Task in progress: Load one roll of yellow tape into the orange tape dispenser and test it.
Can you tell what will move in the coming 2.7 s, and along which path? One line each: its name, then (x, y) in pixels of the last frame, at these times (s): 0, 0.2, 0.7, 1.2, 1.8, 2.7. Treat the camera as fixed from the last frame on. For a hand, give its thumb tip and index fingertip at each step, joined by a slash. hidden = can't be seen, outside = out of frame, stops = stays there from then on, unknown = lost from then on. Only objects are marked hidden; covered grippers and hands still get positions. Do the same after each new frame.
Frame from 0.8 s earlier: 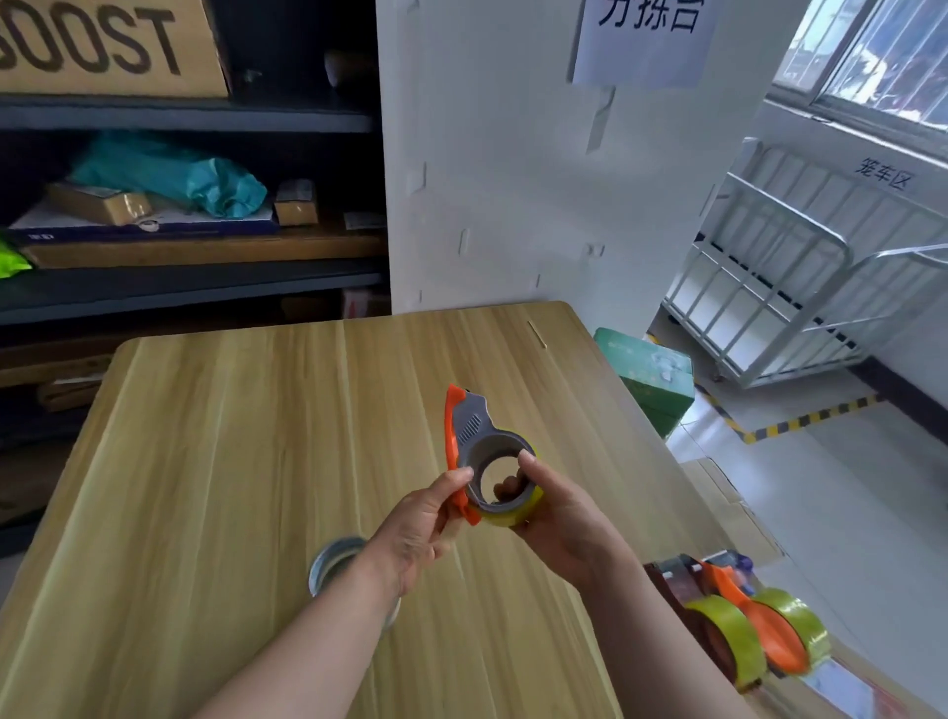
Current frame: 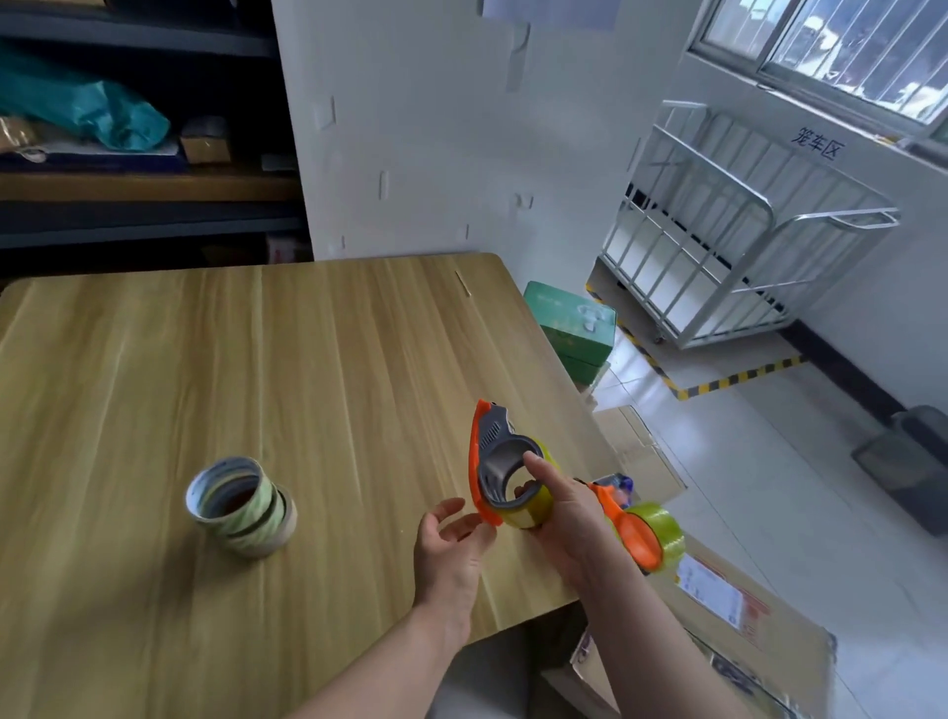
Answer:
orange and grey tape dispenser with yellow tape roll: (507, 471) (542, 500) (553, 544) (541, 551) (542, 556) (542, 560)
left hand: (498, 521)/(466, 501) (524, 555)/(496, 538) (561, 615)/(555, 613) (549, 620)/(546, 623) (542, 616)/(539, 612) (531, 605)/(542, 604)
right hand: (514, 458)/(505, 467) (543, 477)/(538, 499) (538, 526)/(556, 548) (524, 537)/(549, 548) (529, 551)/(550, 557) (532, 560)/(554, 535)

